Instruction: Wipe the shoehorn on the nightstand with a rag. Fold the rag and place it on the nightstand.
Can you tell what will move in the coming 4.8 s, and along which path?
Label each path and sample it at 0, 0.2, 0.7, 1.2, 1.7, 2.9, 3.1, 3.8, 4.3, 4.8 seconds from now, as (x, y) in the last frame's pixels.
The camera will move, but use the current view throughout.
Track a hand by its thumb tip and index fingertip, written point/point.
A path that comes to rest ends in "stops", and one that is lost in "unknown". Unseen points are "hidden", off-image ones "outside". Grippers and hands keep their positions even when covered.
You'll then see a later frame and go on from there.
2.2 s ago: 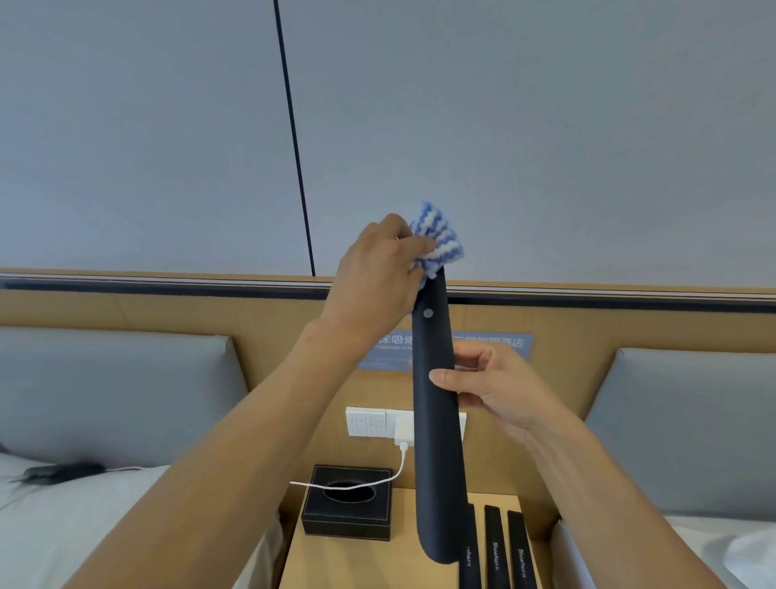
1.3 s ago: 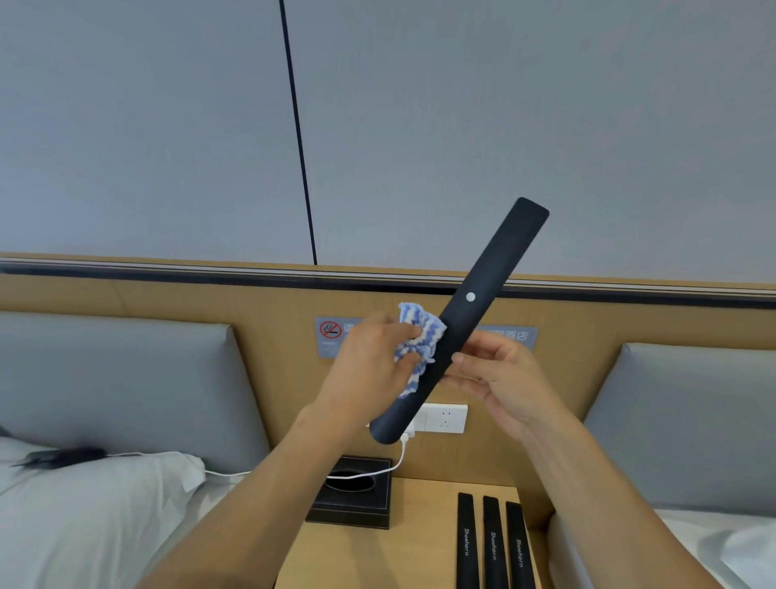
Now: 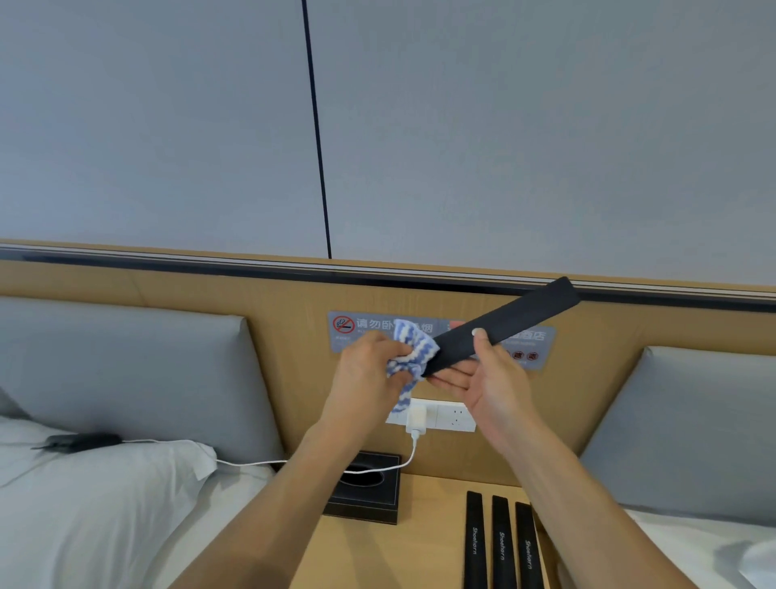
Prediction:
black shoehorn: (463, 341) (467, 343) (462, 368) (454, 429) (487, 539) (442, 569) (448, 584) stops
blue and white striped rag: (411, 355) (432, 352) (439, 357) (403, 419) (410, 486) (380, 533) (383, 533) (408, 496) (468, 464) (481, 445)
left hand: (406, 369)/(406, 344) (431, 365)/(430, 339) (434, 365)/(439, 344) (394, 428)/(401, 407) (404, 496)/(408, 471) (375, 551)/(375, 529) (379, 550)/(378, 527) (410, 506)/(406, 485) (457, 435)/(462, 392) (457, 365)/(458, 365)
right hand: (476, 333)/(448, 328) (466, 335)/(436, 344) (468, 360)/(441, 361) (464, 414)/(454, 406) (477, 502)/(493, 520) (437, 536)/(453, 546) (454, 546)/(457, 537) (433, 494)/(435, 469) (468, 417)/(467, 413) (510, 413)/(509, 413)

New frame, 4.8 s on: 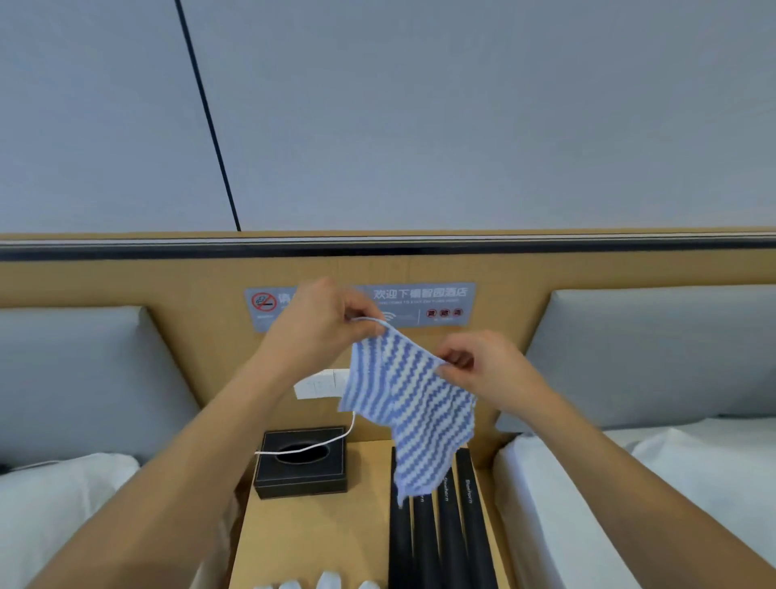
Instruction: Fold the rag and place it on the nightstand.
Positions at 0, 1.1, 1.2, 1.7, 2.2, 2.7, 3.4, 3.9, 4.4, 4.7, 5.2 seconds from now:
blue and white striped rag: (410, 401) (391, 375) (390, 363) (390, 391) (403, 404) (361, 430) (342, 473) (353, 525) (354, 531) (353, 531) (314, 527)
left hand: (379, 326)/(381, 327) (337, 316)/(322, 325) (366, 318)/(355, 326) (392, 319)/(397, 318) (374, 381)/(393, 324) (334, 421)/(320, 424) (319, 468)/(319, 469) (330, 541)/(329, 546) (332, 519)/(329, 506) (338, 539)/(344, 505) (298, 533)/(304, 500)
right hand: (436, 366)/(435, 366) (441, 306)/(441, 314) (421, 311)/(420, 319) (396, 333)/(390, 320) (403, 354)/(391, 344) (390, 405)/(383, 400) (370, 458)/(365, 456) (381, 521)/(375, 517) (376, 510)/(371, 490) (371, 544)/(361, 504) (332, 536)/(327, 496)

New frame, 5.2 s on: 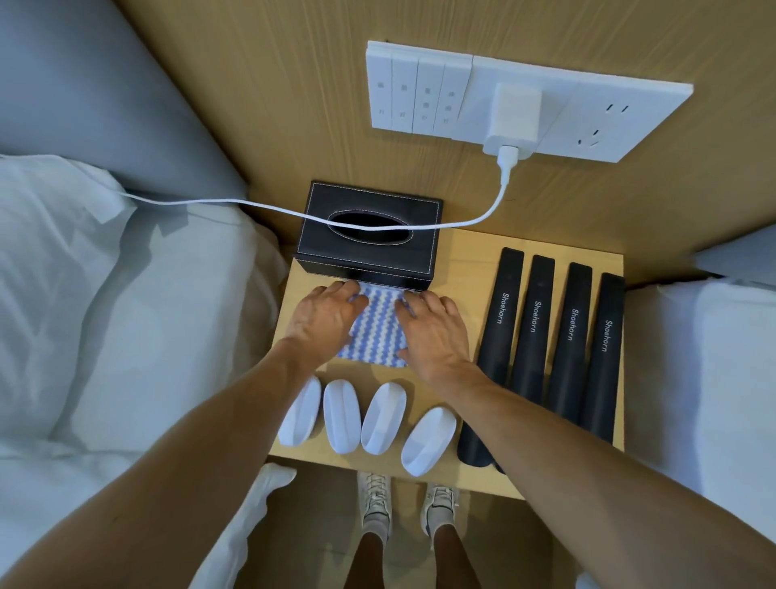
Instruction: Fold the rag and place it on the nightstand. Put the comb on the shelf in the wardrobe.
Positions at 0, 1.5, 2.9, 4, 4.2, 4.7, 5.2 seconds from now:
blue and white striped rag: (377, 325) (372, 373) hidden hidden hidden hidden hidden
white oval comb brush: (302, 413) (355, 315) hidden hidden hidden hidden hidden
white oval comb brush: (428, 441) (527, 416) hidden hidden hidden hidden hidden
left hand: (355, 328)/(366, 290) (375, 320)/(355, 326) unknown
right hand: (400, 343)/(399, 293) (512, 414)/(526, 385) unknown

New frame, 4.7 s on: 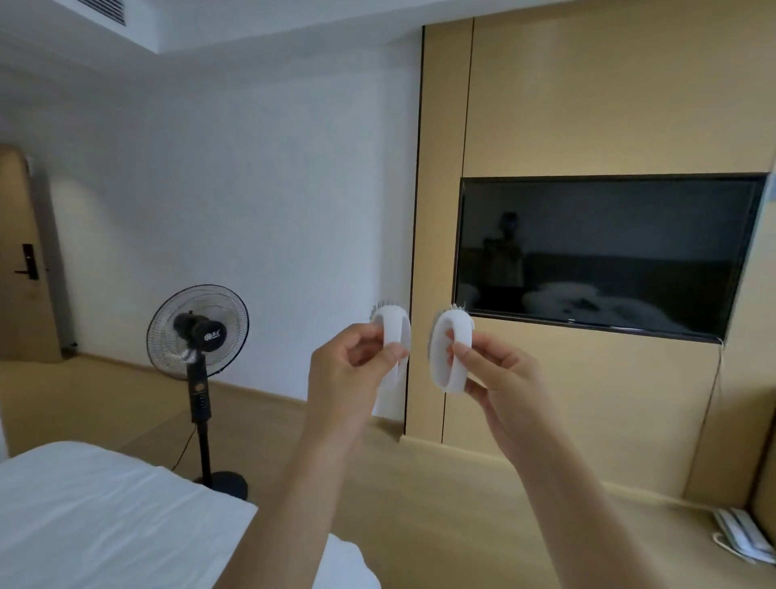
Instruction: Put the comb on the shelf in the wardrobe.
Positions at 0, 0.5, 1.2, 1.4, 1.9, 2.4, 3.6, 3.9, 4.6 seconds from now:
white oval comb brush: (390, 340) (412, 300) (438, 274) (427, 272) (380, 258) (339, 256) (265, 240) (242, 242) (190, 241)
white oval comb brush: (451, 349) (447, 309) (452, 278) (438, 278) (395, 260) (349, 259) (272, 242) (249, 244) (194, 243)
left hand: (402, 347)/(400, 334) (415, 301)/(414, 294) (439, 275)/(439, 271) (427, 272)/(428, 268) (381, 259)/(381, 256) (340, 256)/(340, 254) (266, 240)/(265, 237) (243, 242)/(241, 239) (191, 240)/(190, 238)
right hand: (457, 349)/(447, 335) (451, 309)/(446, 303) (455, 276)/(451, 273) (441, 276)/(437, 274) (397, 260)/(394, 257) (351, 259)/(349, 256) (274, 242)/(272, 240) (251, 243)/(248, 241) (196, 242)/(192, 240)

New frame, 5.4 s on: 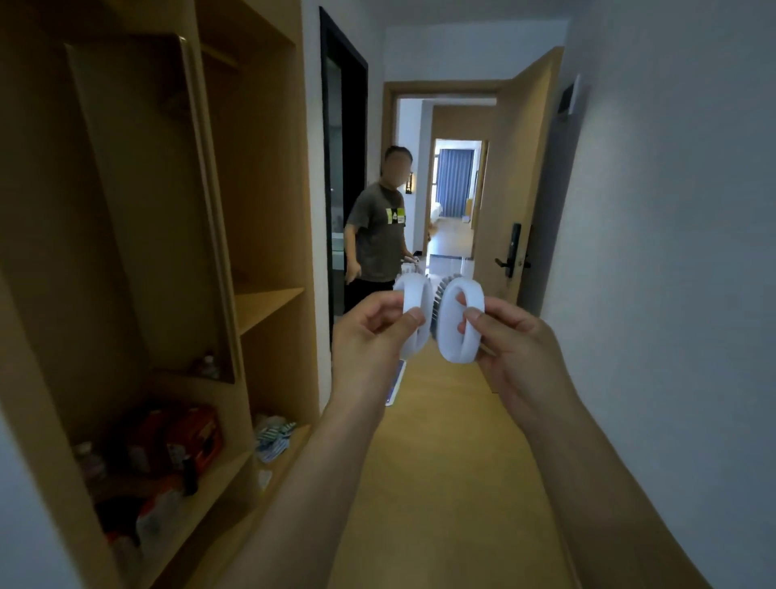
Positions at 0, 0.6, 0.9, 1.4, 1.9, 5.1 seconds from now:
white oval comb brush: (413, 313) (353, 242) (327, 237) (293, 226) (270, 228) (220, 273)
white oval comb brush: (458, 318) (371, 246) (344, 242) (308, 230) (279, 229) hidden
left hand: (420, 312)/(421, 299) (356, 240)/(355, 232) (330, 235)/(328, 229) (294, 223)/(293, 219) (270, 225)/(267, 221) (219, 266)/(214, 268)
right hand: (468, 315)/(461, 298) (375, 241)/(371, 236) (348, 237)/(344, 232) (310, 223)/(307, 222) (280, 224)/(278, 223) unknown

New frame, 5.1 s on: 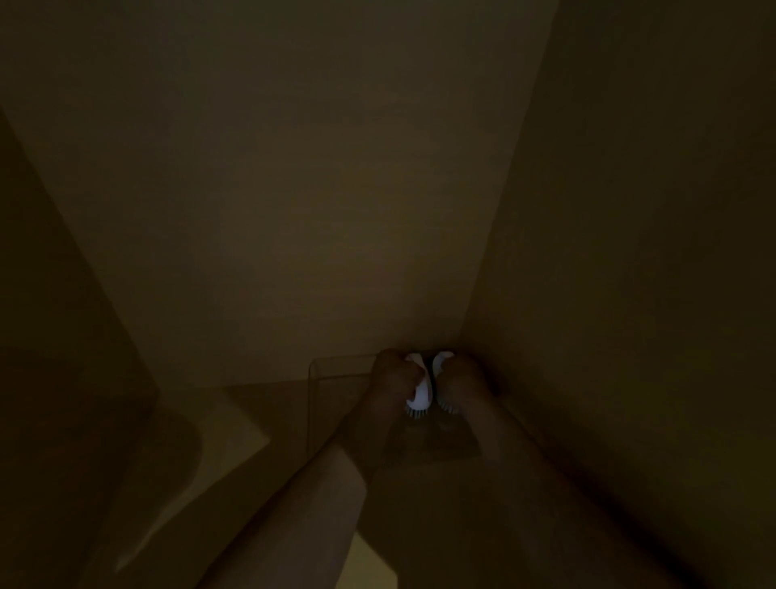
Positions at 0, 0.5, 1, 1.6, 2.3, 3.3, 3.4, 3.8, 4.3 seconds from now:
left hand: (417, 372)/(413, 361) (422, 397)/(406, 357) (419, 388)/(408, 354) (421, 393)/(405, 346) (406, 364)/(393, 326) (346, 398)/(332, 345) (342, 443)/(323, 378) outside unknown

